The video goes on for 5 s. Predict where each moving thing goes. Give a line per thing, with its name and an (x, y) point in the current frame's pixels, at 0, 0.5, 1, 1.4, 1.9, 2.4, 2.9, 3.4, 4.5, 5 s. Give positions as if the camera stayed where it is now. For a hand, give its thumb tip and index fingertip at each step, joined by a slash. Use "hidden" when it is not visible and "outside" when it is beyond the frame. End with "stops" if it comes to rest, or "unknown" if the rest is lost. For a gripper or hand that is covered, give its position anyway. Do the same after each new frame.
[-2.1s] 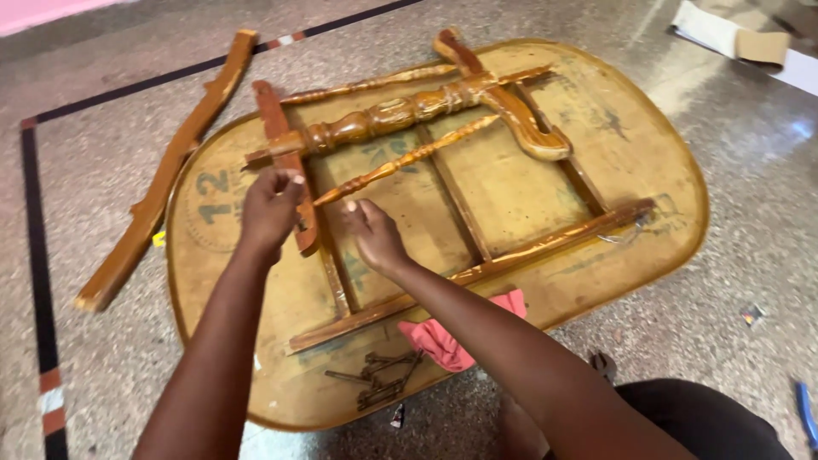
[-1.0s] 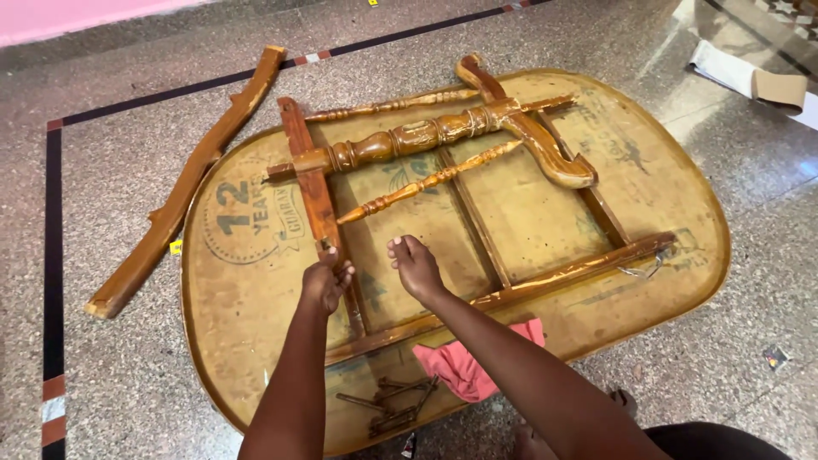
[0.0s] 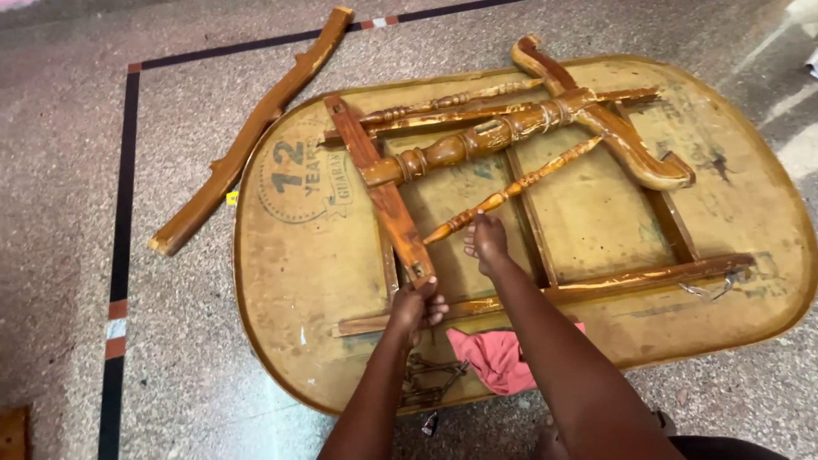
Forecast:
carved wooden table leg assembly: (486, 137) (484, 142) (486, 140) (492, 140) (505, 154) (507, 152) (499, 152) (502, 141) (381, 148) (377, 174)
left hand: (432, 279)/(435, 286) (443, 285)/(445, 298) (449, 293)/(442, 318) (466, 308)/(460, 331) (501, 335)/(490, 365) (438, 219)/(432, 218) (446, 234)/(419, 206) (446, 223)/(420, 205) (405, 248)/(377, 221) (397, 181)/(357, 126)
right hand: (479, 212)/(473, 219) (478, 215)/(471, 224) (489, 207)/(476, 216) (505, 201)/(491, 212) (533, 213)/(517, 231) (530, 214)/(525, 219) (551, 185)/(547, 194) (550, 175)/(550, 186) (449, 161)/(468, 175) (469, 184)/(482, 206)

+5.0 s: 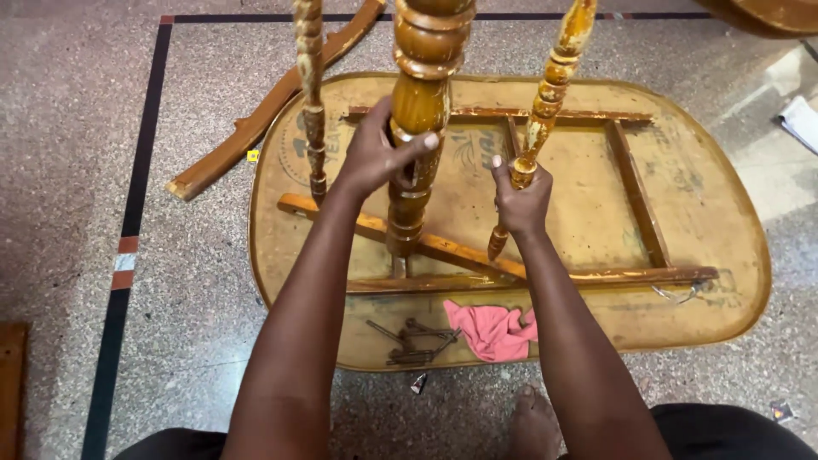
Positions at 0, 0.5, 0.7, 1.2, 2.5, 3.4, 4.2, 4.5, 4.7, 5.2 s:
carved wooden table leg assembly: (417, 138) (426, 153) (432, 160) (452, 173) (432, 192) (435, 191) (439, 195) (420, 183) (417, 182) (418, 174)
left hand: (437, 143)/(404, 93) (462, 158)/(426, 107) (468, 169)/(434, 110) (466, 179)/(446, 123) (367, 59)/(352, 98) (373, 80)/(348, 104) (384, 93)/(370, 88) (345, 90)/(334, 110) (334, 93)/(321, 117) (344, 82)/(329, 107)
right hand: (495, 159)/(503, 180) (500, 158)/(508, 179) (501, 160)/(508, 180) (513, 165)/(521, 183) (508, 162)/(513, 182) (511, 159)/(568, 151) (440, 105)/(491, 74) (420, 151)/(459, 104) (411, 155)/(448, 111) (387, 141)/(455, 96)

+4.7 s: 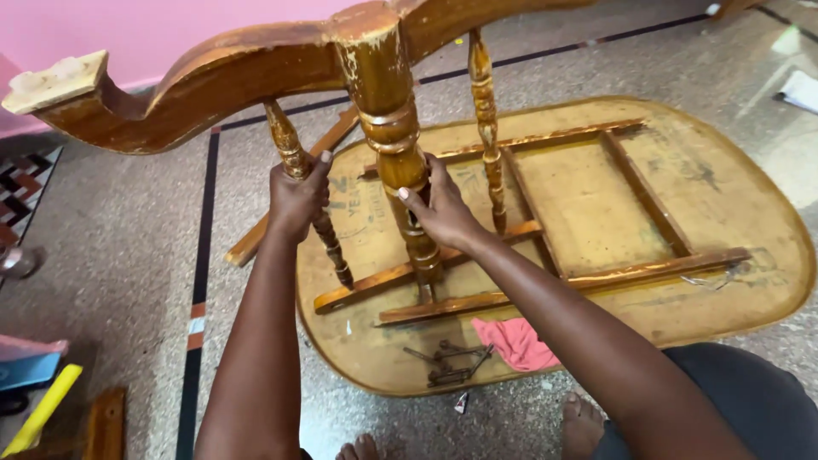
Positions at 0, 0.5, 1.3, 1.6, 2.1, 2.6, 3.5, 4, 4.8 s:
carved wooden table leg assembly: (409, 211) (409, 204) (410, 186) (365, 171) (327, 162) (313, 170) (304, 171) (314, 175) (321, 179)
left hand: (329, 154)/(321, 174) (335, 144)/(327, 166) (366, 136)/(345, 163) (321, 129)/(312, 158) (291, 133)/(287, 155) (289, 144)/(282, 150) (268, 136)/(247, 136) (278, 130)/(251, 122) (316, 180)/(315, 182)
right hand: (400, 190)/(425, 148) (377, 183)/(428, 135) (387, 166)/(422, 121) (342, 162)/(369, 112) (308, 165)/(320, 115) (302, 175)/(304, 126) (320, 241)/(323, 201) (344, 362)/(354, 354) (355, 355)/(360, 354)

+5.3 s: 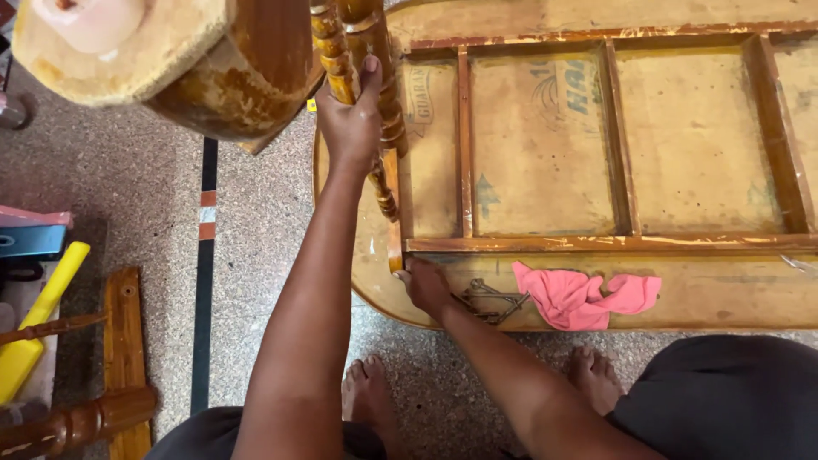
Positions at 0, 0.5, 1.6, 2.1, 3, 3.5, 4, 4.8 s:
carved wooden table leg assembly: (376, 70) (378, 64) (384, 63) (384, 53) (382, 64) (385, 61) (389, 63) (377, 64)
left hand: (375, 60)/(373, 63) (383, 69)/(379, 68) (386, 77)/(379, 83) (393, 76)/(381, 75) (391, 96)/(384, 101) (394, 94)/(386, 112) (403, 103)/(397, 115) (390, 106)/(384, 117)
right hand: (396, 272)/(406, 272) (397, 278)/(413, 249) (394, 278)/(409, 226) (395, 280)/(410, 227) (396, 281)/(416, 231) (400, 282)/(419, 228) (397, 281)/(416, 225) (404, 280)/(419, 237)

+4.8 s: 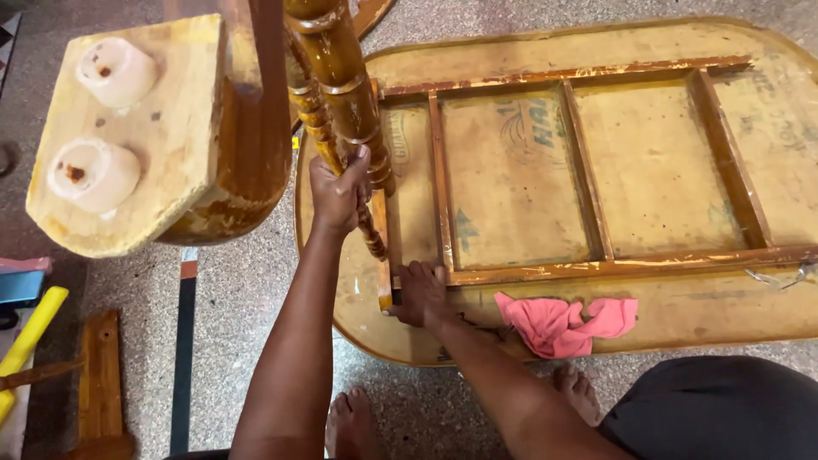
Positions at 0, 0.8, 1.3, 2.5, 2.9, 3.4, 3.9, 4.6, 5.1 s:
carved wooden table leg assembly: (353, 112) (354, 129) (346, 135) (338, 131) (338, 143) (347, 140) (345, 133) (368, 119) (368, 119)
left hand: (366, 150)/(361, 160) (369, 146)/(364, 153) (331, 147)/(334, 142) (298, 127)/(312, 120) (340, 139)/(352, 135) (330, 138)/(339, 132) (332, 155)/(347, 148) (332, 211)/(359, 214) (355, 262)/(372, 267)
right hand: (385, 314)/(398, 271) (447, 259)/(452, 248) (423, 252)/(428, 235) (328, 143)/(341, 86) (325, 148)/(337, 98) (331, 143)/(345, 91) (331, 142)/(347, 92) (419, 237)/(428, 235) (442, 330)/(446, 318)

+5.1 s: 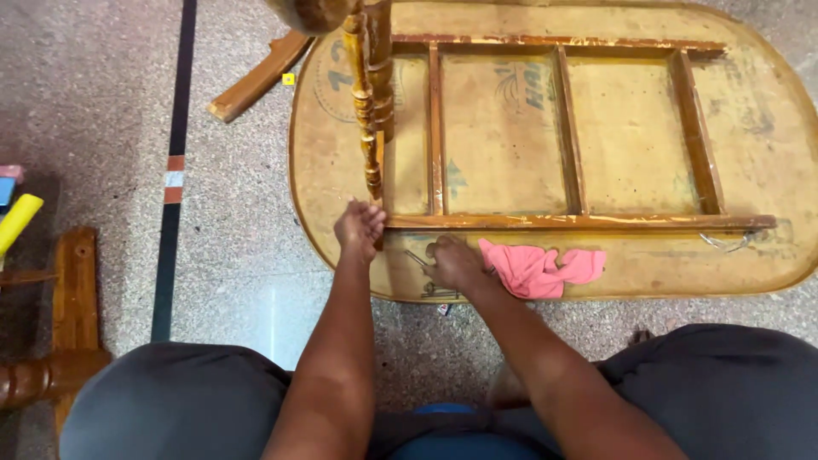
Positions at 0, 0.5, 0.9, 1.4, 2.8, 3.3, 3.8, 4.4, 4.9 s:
carved wooden table leg assembly: (377, 57) (380, 65) (374, 82) stops
long metal bolt: (418, 261) (425, 224) (410, 224) (378, 222) (405, 232) (409, 235) (408, 233) (394, 228) (401, 229)
long metal bolt: hidden hidden hidden hidden (471, 272) (468, 274) (434, 222) (390, 220) (402, 224)
left hand: (350, 198)/(366, 206) (393, 222)/(401, 225) (396, 224)/(397, 227) (359, 215)/(354, 210) (380, 223)/(376, 233) (383, 223)/(378, 236) (377, 222)/(378, 232) (374, 224)/(378, 231) (375, 219)/(372, 217)
right hand: (427, 268)/(432, 258) (424, 237)/(424, 241) (414, 223)/(415, 220) (397, 224)/(396, 218) (456, 215)/(455, 212) (473, 288)/(478, 276) (450, 234)/(450, 236) (404, 221)/(405, 219) (421, 214)/(417, 216)

